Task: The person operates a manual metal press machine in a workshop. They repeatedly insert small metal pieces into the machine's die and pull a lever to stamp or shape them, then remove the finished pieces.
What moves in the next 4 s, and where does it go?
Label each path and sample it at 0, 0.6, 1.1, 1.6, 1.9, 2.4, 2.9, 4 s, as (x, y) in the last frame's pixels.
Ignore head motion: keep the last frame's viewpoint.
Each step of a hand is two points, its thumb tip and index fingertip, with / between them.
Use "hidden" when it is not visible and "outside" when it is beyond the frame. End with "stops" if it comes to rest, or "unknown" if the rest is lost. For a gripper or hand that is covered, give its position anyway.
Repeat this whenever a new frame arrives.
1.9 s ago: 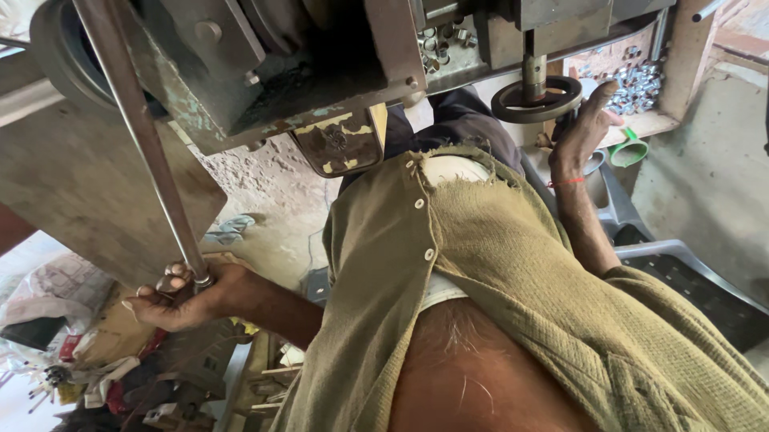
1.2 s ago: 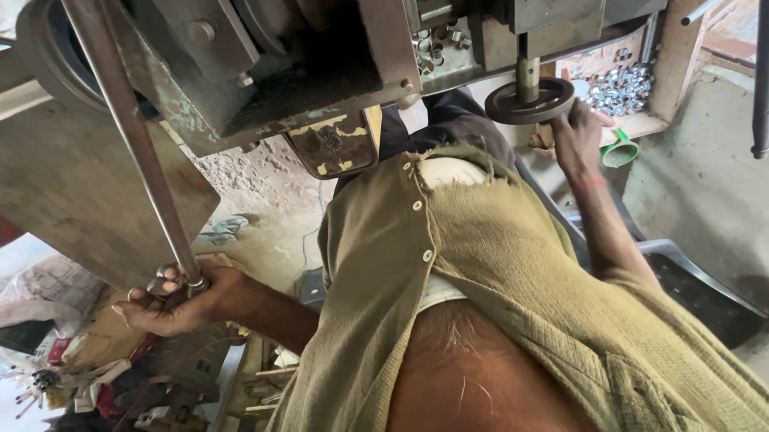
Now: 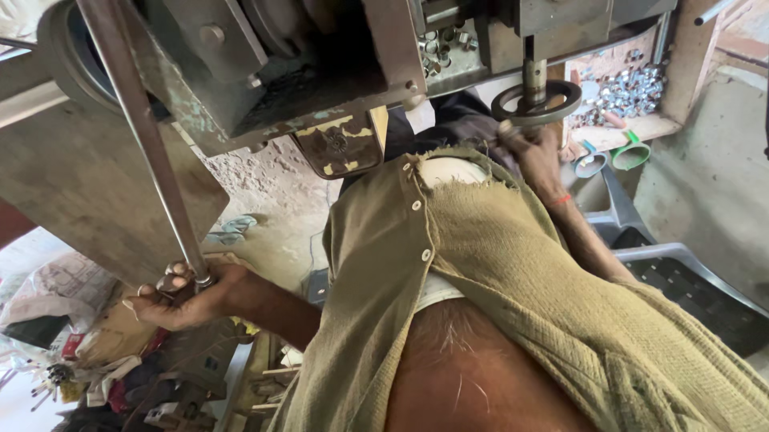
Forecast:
right hand: (507, 132)/(504, 138) (604, 94)/(559, 114) (608, 92)/(566, 93) (503, 113)/(505, 104) (511, 137)/(495, 129) (491, 122)/(493, 114) (512, 122)/(507, 135) (611, 91)/(563, 97)

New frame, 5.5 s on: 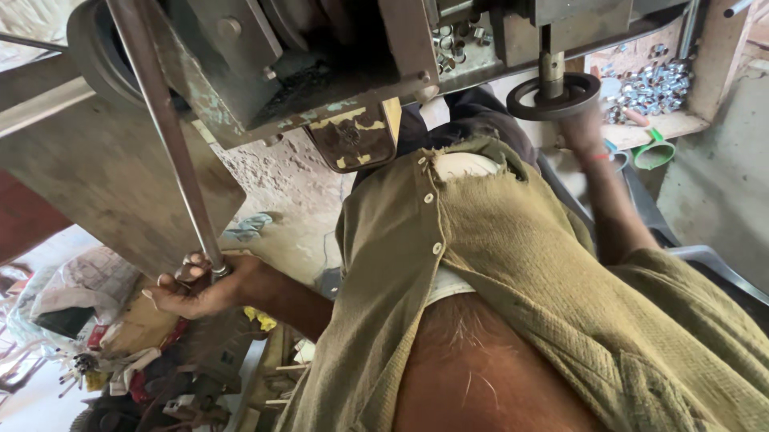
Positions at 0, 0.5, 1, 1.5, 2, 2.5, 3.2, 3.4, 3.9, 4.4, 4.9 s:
long steel lever: (172, 137) (179, 139) (184, 141) (196, 135) (475, 61) (491, 65) (207, 131) (169, 135) (175, 131) (174, 132) (180, 136)
black metal handwheel: (553, 96) (556, 99) (557, 99) (565, 108) (666, 285) (648, 291) (562, 129) (545, 108) (559, 101) (557, 99) (553, 101)
left hand: (151, 301)/(167, 282) (155, 298)/(171, 282) (159, 296)/(175, 281) (161, 285)/(172, 269) (330, 72)/(349, 75) (328, 71)/(349, 78) (169, 272)/(150, 273) (148, 314)/(158, 290) (158, 303)/(173, 285) (158, 303)/(172, 285) (165, 306)/(175, 282)
right hand: (550, 94)/(543, 89) (616, 93)/(574, 89) (630, 87)/(592, 78) (543, 122)/(542, 134) (660, 286)/(640, 279) (636, 261)/(611, 252) (613, 124)/(578, 115) (614, 99)/(577, 89) (640, 86)/(591, 83) (503, 115)/(509, 115) (515, 116)/(519, 118)

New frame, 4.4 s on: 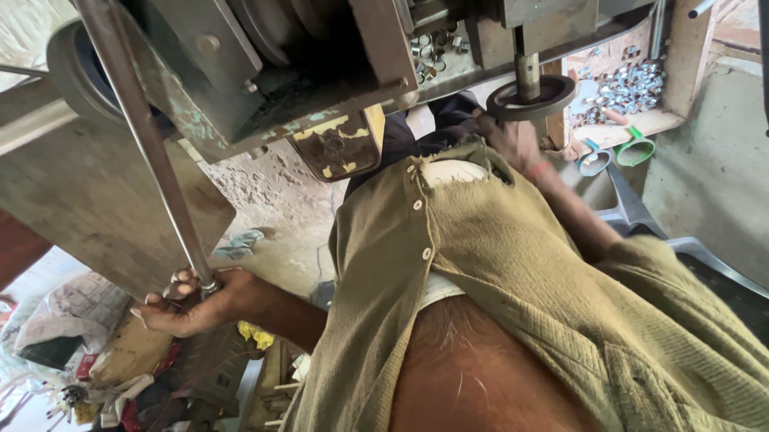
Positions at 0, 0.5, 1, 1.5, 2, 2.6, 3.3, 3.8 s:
left hand: (141, 319)/(155, 299) (149, 322)/(158, 296) (134, 319)/(150, 303) (135, 318)/(154, 301) (136, 316)/(152, 300) (138, 318)/(156, 300) (151, 313)/(172, 294) (135, 319)/(150, 301)
right hand: (481, 115)/(487, 115) (493, 116)/(497, 118) (540, 123)/(536, 109) (569, 90)/(535, 100) (604, 83)/(560, 78) (486, 115)/(486, 118) (525, 103)/(529, 105) (539, 97)/(537, 91)

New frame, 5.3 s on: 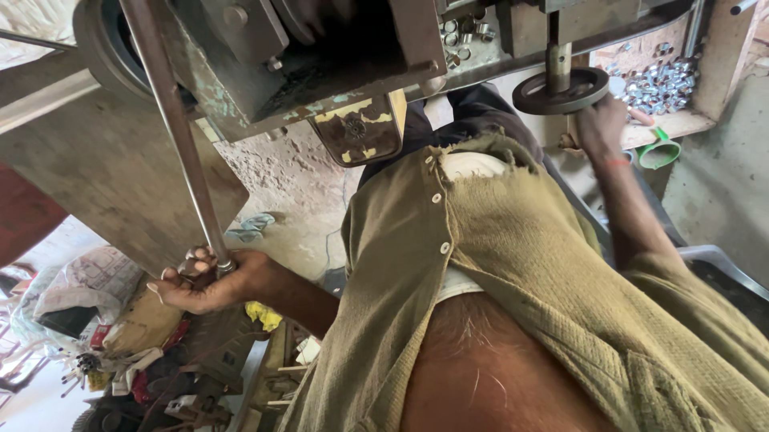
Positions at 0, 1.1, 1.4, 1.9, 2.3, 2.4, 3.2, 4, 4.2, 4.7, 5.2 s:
long steel lever: (180, 133) (189, 127) (200, 129) (180, 124) (181, 127) (180, 128) (185, 132) (181, 134) (187, 132) (186, 128) (179, 128)
left hand: (156, 291)/(170, 272) (176, 275)/(184, 269) (182, 289)/(206, 271) (158, 296)/(174, 276) (156, 293)/(175, 276) (158, 293)/(173, 278) (160, 293)/(176, 278) (168, 295)/(178, 272) (170, 292)/(189, 272) (155, 294)/(176, 277) (158, 295)/(172, 278)
right hand: (580, 90)/(574, 83) (528, 122)/(521, 123) (548, 99)/(549, 88) (588, 104)/(579, 96) (582, 90)/(566, 105) (612, 80)/(580, 73) (649, 74)/(604, 112) (514, 114)/(495, 103) (553, 101)/(554, 89) (577, 125)/(568, 120) (578, 96)/(559, 105)

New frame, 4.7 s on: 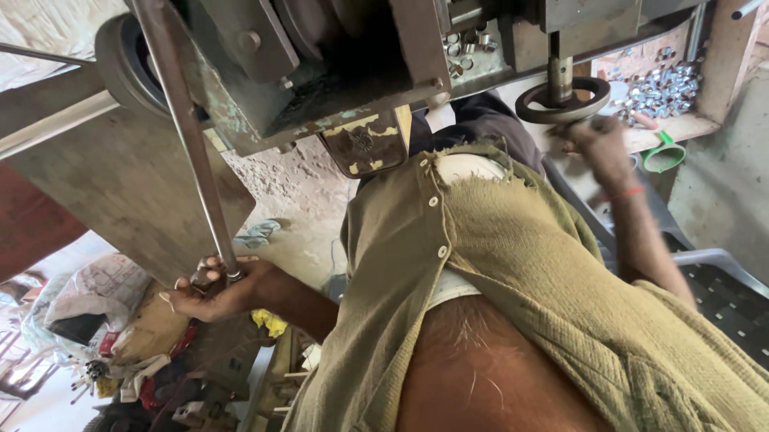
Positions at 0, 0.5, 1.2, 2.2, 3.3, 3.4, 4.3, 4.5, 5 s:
right hand: (575, 131)/(566, 127) (574, 104)/(556, 112) (645, 86)/(596, 95) (539, 103)/(544, 97) (628, 85)/(581, 82) (635, 86)/(588, 81) (586, 107)/(571, 113) (518, 130)/(518, 120) (532, 134)/(537, 118)

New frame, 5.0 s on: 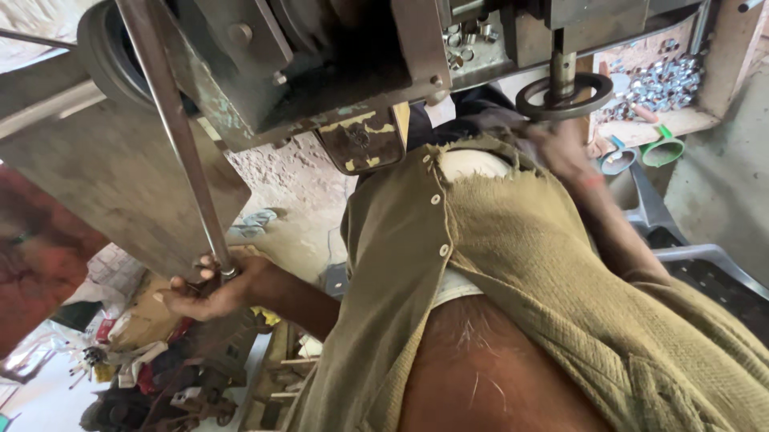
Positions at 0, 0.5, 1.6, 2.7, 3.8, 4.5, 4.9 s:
right hand: (532, 127)/(536, 112) (569, 104)/(549, 120) (570, 103)/(552, 122) (554, 123)/(549, 113) (646, 79)/(591, 82) (535, 97)/(542, 96) (526, 107)/(529, 109)

